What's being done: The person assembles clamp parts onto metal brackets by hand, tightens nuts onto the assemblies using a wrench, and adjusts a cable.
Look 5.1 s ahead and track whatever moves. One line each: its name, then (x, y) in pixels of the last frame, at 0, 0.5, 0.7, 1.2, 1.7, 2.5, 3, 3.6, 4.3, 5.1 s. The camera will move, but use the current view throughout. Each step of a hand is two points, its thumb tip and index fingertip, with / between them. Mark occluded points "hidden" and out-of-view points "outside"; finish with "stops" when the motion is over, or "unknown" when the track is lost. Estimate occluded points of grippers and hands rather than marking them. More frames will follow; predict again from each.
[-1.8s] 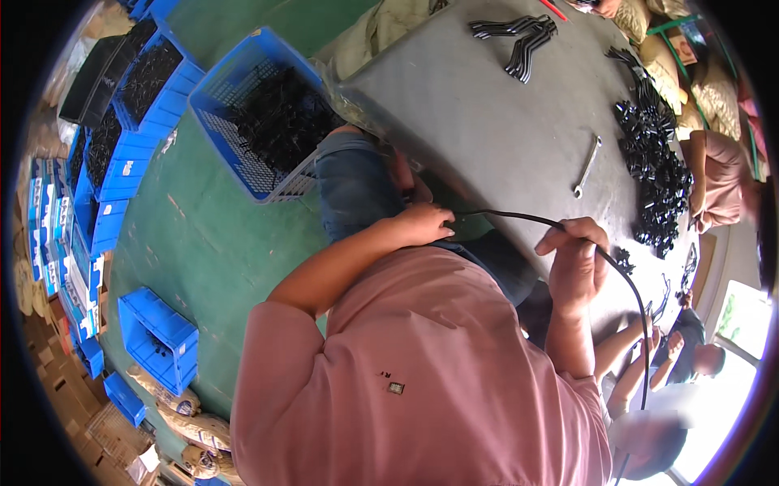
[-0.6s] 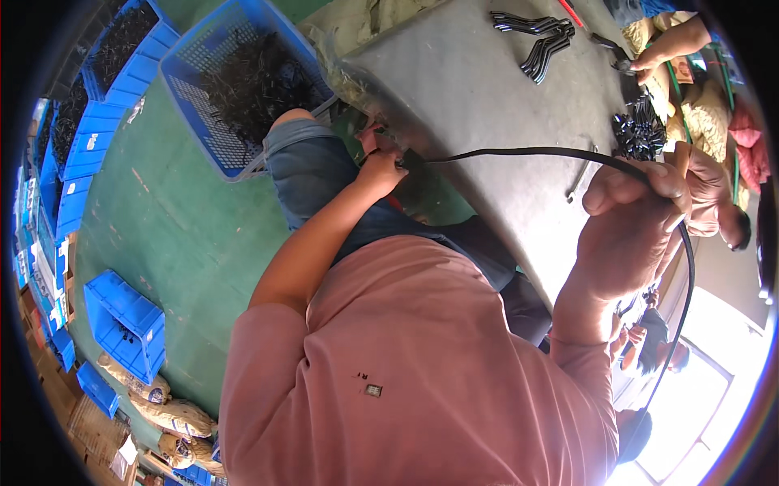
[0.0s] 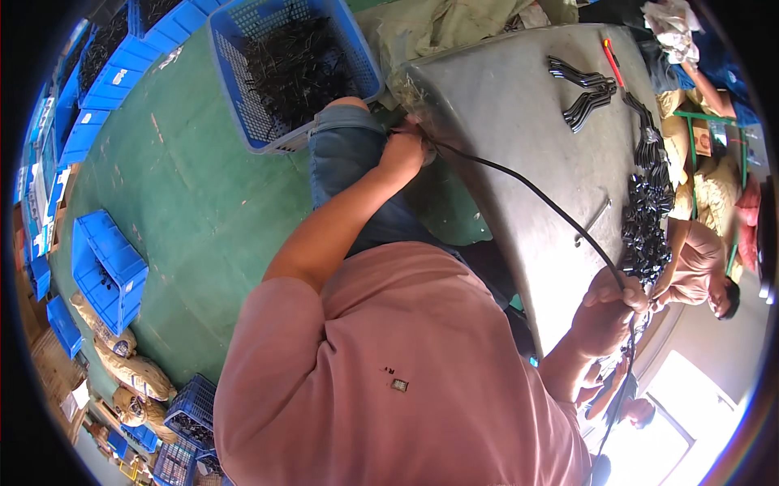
black cable: (578, 227) (568, 256) (554, 267) (530, 290) (494, 310) (459, 286) (435, 270) (419, 260) (425, 261) (425, 258)
left hand: (422, 143)/(419, 139) (419, 138)/(422, 133) (419, 134)/(420, 132) (420, 135)/(424, 136) (397, 130)/(398, 127) (403, 131)/(403, 121) (403, 132)/(398, 123) (399, 126)/(397, 120) (408, 133)/(407, 125) (407, 130)/(405, 122)
right hand: (629, 321)/(628, 292) (503, 290)/(499, 266) (476, 275)/(469, 258) (469, 259)/(461, 246) (462, 249)/(452, 240) (453, 238)/(445, 229) (454, 237)/(445, 228) (452, 232)/(443, 224) (462, 248)/(452, 236) (467, 256)/(456, 244)

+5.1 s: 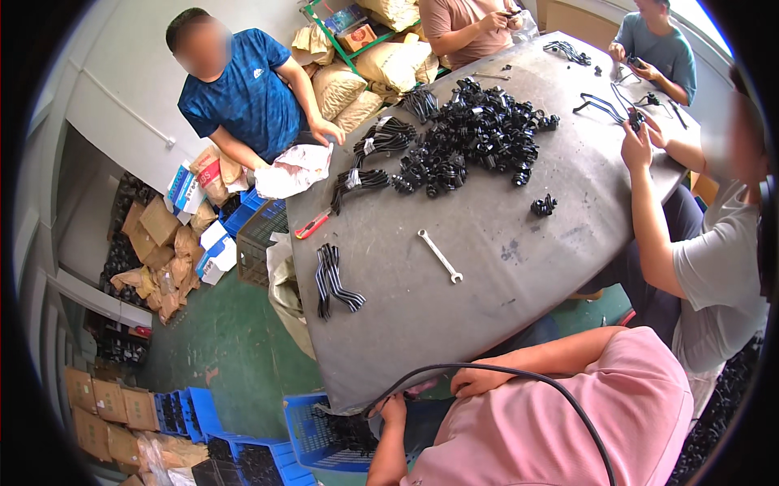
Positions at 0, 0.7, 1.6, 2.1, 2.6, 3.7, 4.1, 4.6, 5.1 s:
black cable: (511, 371) (508, 367) (505, 369) (500, 369) (497, 366) (502, 363) (508, 360) (551, 291) (502, 271)
right hand: (459, 395)/(456, 393) (377, 142)/(375, 119) (368, 98)/(369, 93) (357, 78)/(360, 65) (357, 76)/(359, 62) (351, 85)/(356, 67) (353, 91)/(361, 74) (422, 339)/(377, 344) (391, 402)/(364, 395)

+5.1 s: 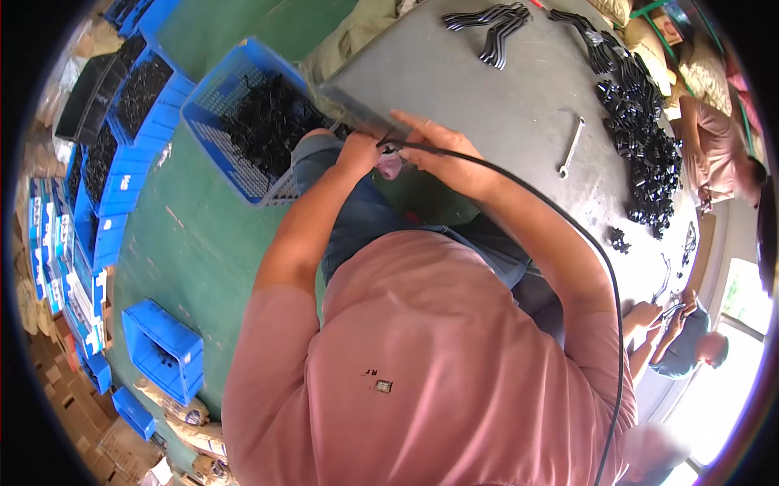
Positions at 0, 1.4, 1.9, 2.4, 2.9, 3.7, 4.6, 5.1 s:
black cable: (560, 211) (555, 102) (565, 112) (596, 170) (544, 274) (489, 258) (416, 216) (407, 218)
left hand: (384, 146)/(386, 135) (357, 159)/(356, 136) (377, 165)/(368, 136) (396, 155)/(390, 139) (384, 144)/(386, 125) (386, 137)/(390, 122) (367, 133)/(362, 121) (372, 133)/(362, 117)
right hand: (407, 154)/(394, 114) (403, 104)/(399, 110) (409, 110)/(405, 118) (413, 127)/(410, 131) (400, 130)/(405, 129) (405, 161)/(406, 153) (694, 103)/(698, 105) (683, 102)/(690, 103)

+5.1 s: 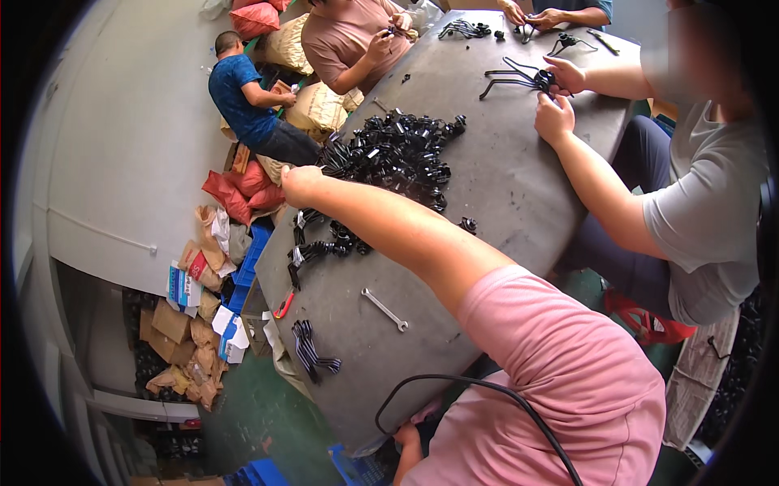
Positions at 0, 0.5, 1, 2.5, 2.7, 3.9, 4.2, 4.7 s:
left hand: (407, 411)/(396, 412) (403, 410)/(394, 409) (403, 408)/(395, 408) (390, 398)/(382, 400) (391, 399)/(383, 401) (394, 406)/(387, 410) (395, 408)/(388, 412) (402, 411)/(396, 415)
right hand: (293, 193)/(291, 175) (369, 390)/(346, 403) (403, 458)/(396, 457) (346, 449)/(356, 444) (349, 448)/(358, 447) (377, 461)/(381, 457) (380, 460)/(388, 454) (383, 451)/(382, 448)

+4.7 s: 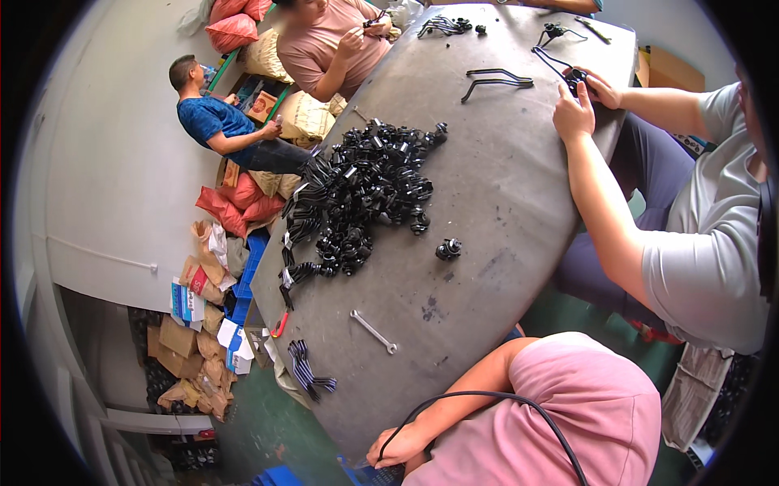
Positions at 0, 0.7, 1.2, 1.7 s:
black cable: (489, 394) (495, 376) (503, 364) (511, 350)
right hand: (380, 468)/(379, 465) (370, 424)/(358, 420) (374, 418)/(366, 415) (382, 415)/(378, 411)

